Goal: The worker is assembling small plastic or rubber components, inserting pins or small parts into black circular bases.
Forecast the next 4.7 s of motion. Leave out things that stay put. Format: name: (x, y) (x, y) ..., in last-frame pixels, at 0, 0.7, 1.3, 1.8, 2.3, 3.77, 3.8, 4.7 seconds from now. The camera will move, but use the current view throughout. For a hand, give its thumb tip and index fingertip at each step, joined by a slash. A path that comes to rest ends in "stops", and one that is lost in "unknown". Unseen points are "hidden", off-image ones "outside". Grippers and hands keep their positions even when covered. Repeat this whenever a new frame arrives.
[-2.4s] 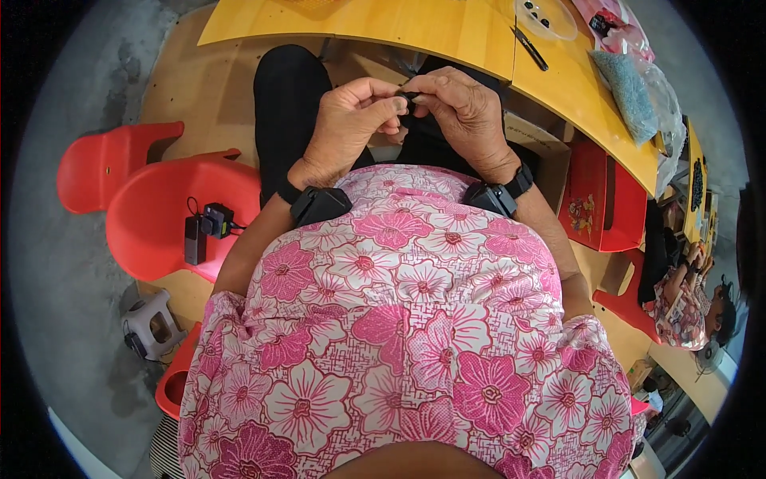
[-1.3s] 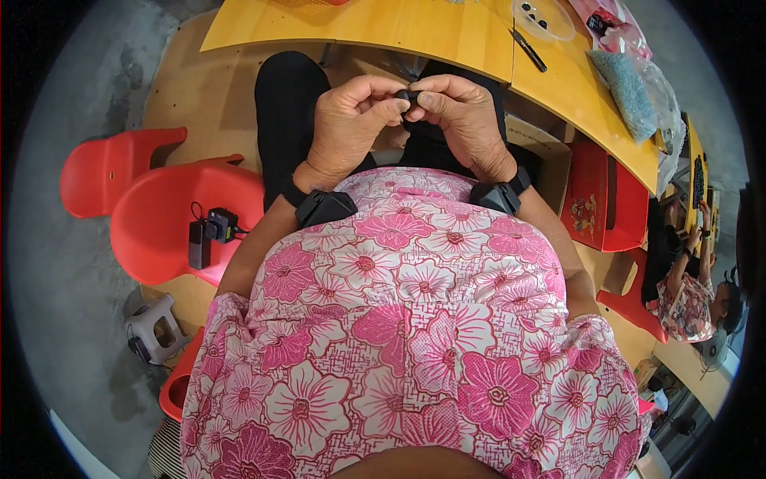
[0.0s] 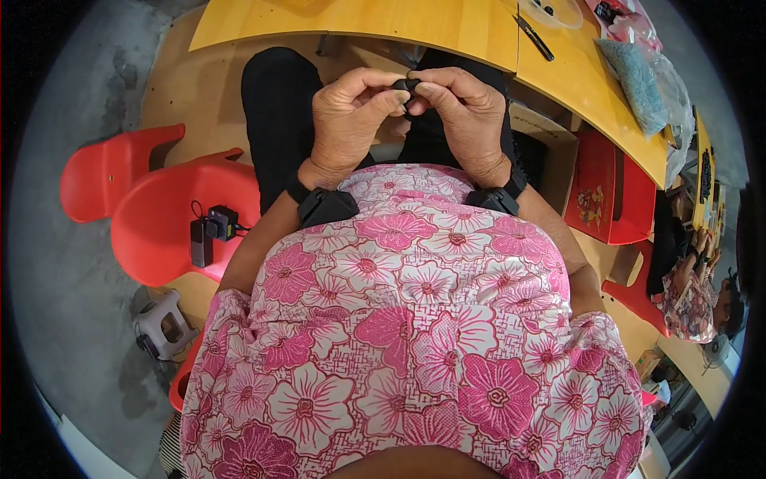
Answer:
left hand: (402, 96)/(402, 79) (405, 102)/(409, 85) (408, 104)/(413, 79) (402, 90)/(412, 67) (395, 88)/(411, 76) (425, 108)/(424, 83) (424, 107)/(424, 83) (405, 101)/(407, 85)
right hand: (422, 87)/(415, 79) (436, 92)/(405, 92) (425, 100)/(410, 93) (419, 100)/(408, 86) (413, 109)/(405, 88) (414, 104)/(401, 94) (415, 103)/(401, 94) (427, 79)/(413, 100)

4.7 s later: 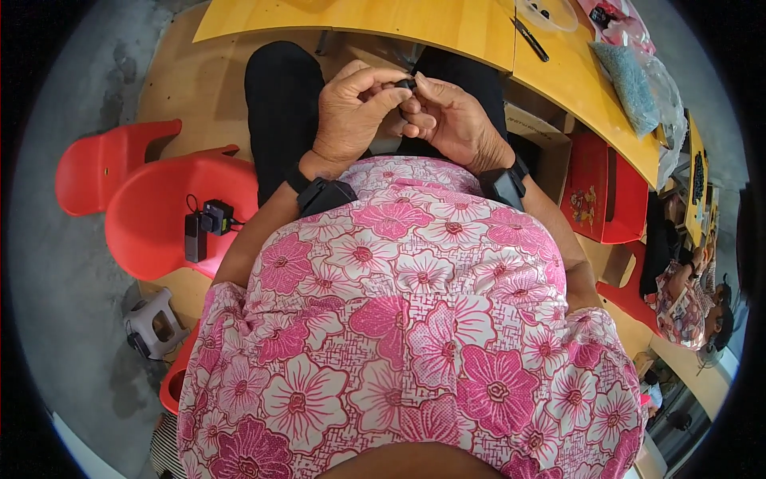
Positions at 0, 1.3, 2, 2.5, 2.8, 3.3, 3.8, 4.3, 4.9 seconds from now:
black round plastic assembly: (406, 84) (400, 88) (406, 81) (410, 75) (416, 72) (545, 12) stops
left hand: (402, 95)/(404, 79) (407, 96)/(411, 79) (407, 87)/(415, 81) (407, 84)/(414, 70) (414, 76)/(422, 61) (393, 62)/(401, 54) (404, 49)/(414, 39) (408, 60)/(416, 53) (410, 59)/(419, 53)
right hand: (424, 74)/(410, 94) (411, 85)/(392, 94) (408, 87)/(394, 89) (430, 69)/(409, 84) (436, 65)/(421, 75) (555, 11)/(556, 8) outside outside outside

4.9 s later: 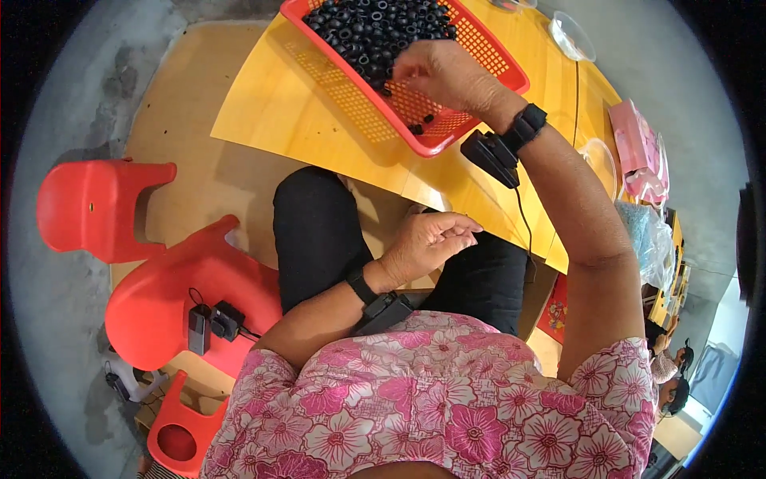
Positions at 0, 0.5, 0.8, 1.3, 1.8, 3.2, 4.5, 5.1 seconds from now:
black ring-shaped base: hidden (412, 90) (423, 74) (462, 82) (500, 217) (466, 234) (450, 217) (453, 218)
left hand: (467, 240)/(475, 231) (465, 238)/(474, 229) (466, 238)/(474, 228) (460, 231)/(471, 218) (453, 219)/(461, 201) (466, 238)/(466, 229) (452, 224)/(452, 212) (452, 226)/(453, 213)
right hand: (416, 90)/(405, 83) (416, 95)/(400, 88) (424, 88)/(411, 80) (470, 87)/(453, 75) (516, 218)/(491, 200) (514, 152)/(511, 141) (474, 156)/(473, 143) (470, 223)/(463, 205)

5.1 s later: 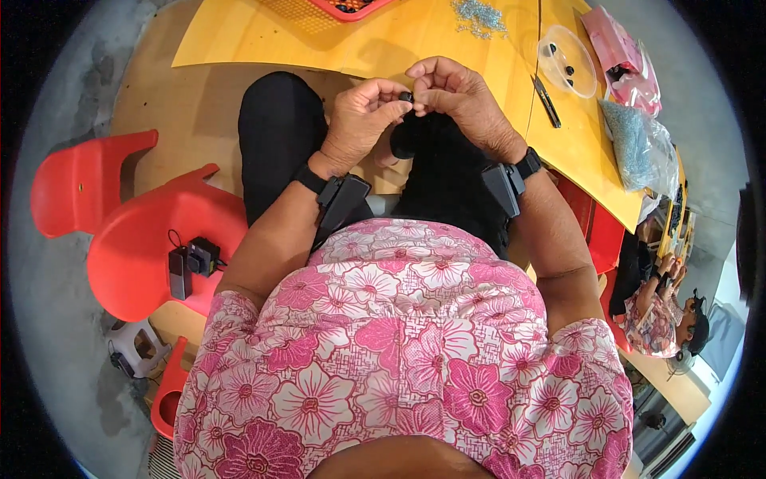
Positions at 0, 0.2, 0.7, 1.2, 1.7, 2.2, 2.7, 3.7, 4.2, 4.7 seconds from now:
black ring-shaped base: (405, 97) (406, 100) (406, 92) (419, 102) (421, 99) (419, 97) (415, 96) (422, 110) stops
small silver metal pin: (414, 98) (414, 104) (413, 93) (424, 102) (427, 99) (423, 98) (420, 94) (429, 111) hidden hidden
left hand: (405, 104)/(406, 93) (407, 108)/(408, 97) (406, 100)/(407, 91) (417, 109)/(420, 100) (419, 108)/(423, 98) (418, 106)/(421, 97) (413, 104)/(415, 93) (419, 115)/(422, 105) stops
right hand: (421, 94)/(410, 79) (417, 96)/(407, 79) (434, 61)/(420, 60) outside outside (353, 4)/(351, 0) outside (449, 115)/(446, 111) (442, 112)/(434, 101) (445, 112)/(436, 99)

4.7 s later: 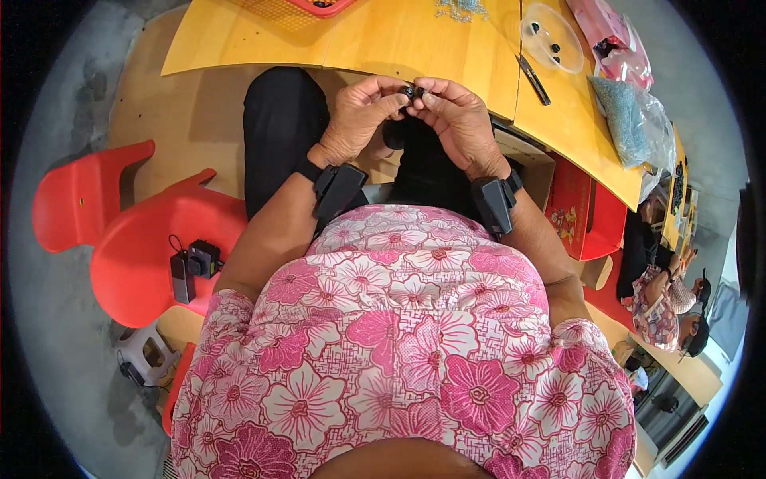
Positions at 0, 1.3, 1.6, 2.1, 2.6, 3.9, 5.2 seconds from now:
left hand: (401, 99)/(406, 89) (408, 109)/(411, 98) (410, 111)/(412, 101) unknown
right hand: (428, 96)/(419, 85) (430, 103)/(426, 86) (428, 106)/(425, 90) (428, 107)/(426, 93) (427, 109)/(426, 96) (426, 107)/(424, 95) (424, 107)/(414, 103)

